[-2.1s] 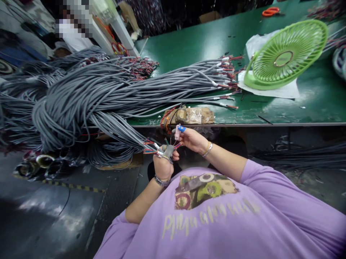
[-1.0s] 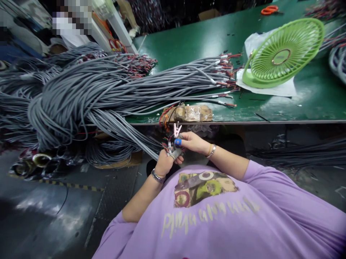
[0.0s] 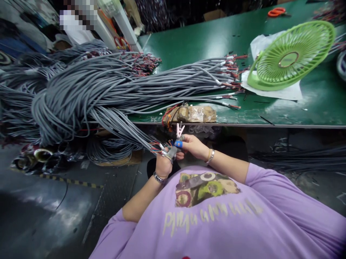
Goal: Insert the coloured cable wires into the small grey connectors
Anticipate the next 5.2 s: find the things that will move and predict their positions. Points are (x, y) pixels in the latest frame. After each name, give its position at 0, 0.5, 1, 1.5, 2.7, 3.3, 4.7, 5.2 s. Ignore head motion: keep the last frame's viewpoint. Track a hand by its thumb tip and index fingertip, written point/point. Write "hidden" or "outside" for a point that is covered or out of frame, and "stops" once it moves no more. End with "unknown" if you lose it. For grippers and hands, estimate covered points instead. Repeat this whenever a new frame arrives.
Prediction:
right hand: (175, 144)/(179, 145) (178, 143)/(181, 143) (178, 146)/(181, 146) (182, 125)/(180, 134) (180, 124)/(177, 131) (183, 120)/(175, 131) stops

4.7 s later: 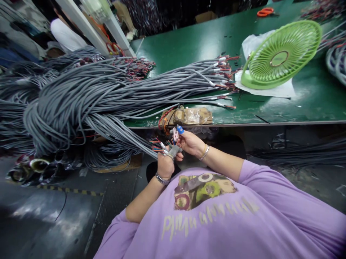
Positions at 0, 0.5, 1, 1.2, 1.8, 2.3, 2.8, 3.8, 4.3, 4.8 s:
right hand: (177, 124)/(175, 135) (177, 124)/(173, 133) (179, 123)/(172, 134) (181, 122)/(172, 134) (180, 127)/(176, 135) (179, 123)/(173, 132) (180, 123)/(173, 133) (174, 149)/(178, 149) (177, 131)/(176, 139) (178, 121)/(172, 134)

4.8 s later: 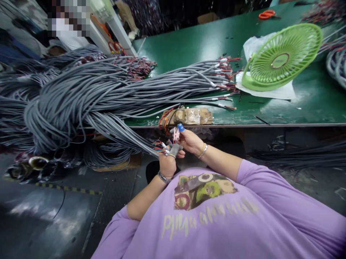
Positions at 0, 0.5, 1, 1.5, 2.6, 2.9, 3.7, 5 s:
left hand: (178, 145)/(179, 148) (174, 148)/(176, 153) (175, 151)/(177, 153) (175, 150)/(177, 154) (171, 147)/(174, 150) (173, 148)/(175, 152) (173, 148)/(174, 153) (171, 145)/(174, 148)
right hand: (179, 121)/(172, 133) (182, 140)/(179, 143) (178, 143)/(179, 146) (176, 148)/(179, 147) (180, 129)/(178, 137) (177, 146)/(174, 145) (176, 148)/(180, 149) (180, 123)/(173, 133)

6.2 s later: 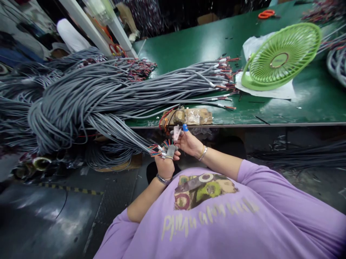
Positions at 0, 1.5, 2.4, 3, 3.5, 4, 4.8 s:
left hand: (173, 146)/(175, 148) (157, 168)/(162, 164) (176, 154)/(176, 160) (174, 154)/(174, 162) (173, 151)/(171, 158) (174, 147)/(172, 154) (177, 154)/(175, 163)
right hand: (182, 123)/(173, 133) (186, 150)/(185, 149) (173, 152)/(179, 152) (174, 150)/(176, 150) (179, 132)/(176, 141) (178, 124)/(173, 134) (176, 151)/(176, 150)

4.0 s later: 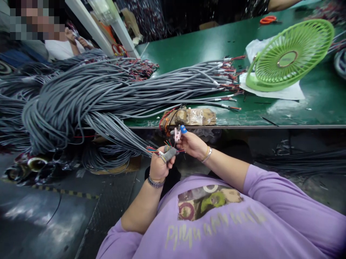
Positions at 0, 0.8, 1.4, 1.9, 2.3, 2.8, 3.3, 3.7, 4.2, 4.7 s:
left hand: (175, 148)/(173, 156) (179, 157)/(175, 166) (175, 154)/(174, 164) (178, 152)/(175, 160) (177, 150)/(177, 155) (178, 151)/(177, 157) (177, 149)/(174, 158) (178, 147)/(175, 155) (177, 148)/(175, 157) (177, 150)/(176, 160)
right hand: (180, 124)/(174, 135) (178, 153)/(177, 152) (180, 146)/(181, 148) (183, 126)/(179, 136) (181, 123)/(175, 133) (183, 123)/(173, 135) (183, 124)/(177, 136) (181, 122)/(176, 133) (183, 122)/(175, 133) (179, 128)/(175, 135)

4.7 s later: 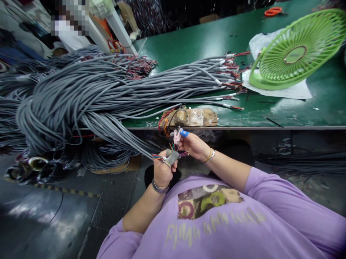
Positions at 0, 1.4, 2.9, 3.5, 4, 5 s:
left hand: (177, 152)/(175, 162) (180, 148)/(177, 158) (172, 153)/(172, 161) (178, 151)/(177, 160) (176, 155)/(175, 164) (172, 152)/(174, 154)
right hand: (179, 130)/(174, 137) (179, 126)/(175, 134) (181, 131)/(183, 138) (179, 126)/(174, 133) (178, 143)/(174, 146) (186, 130)/(179, 140)

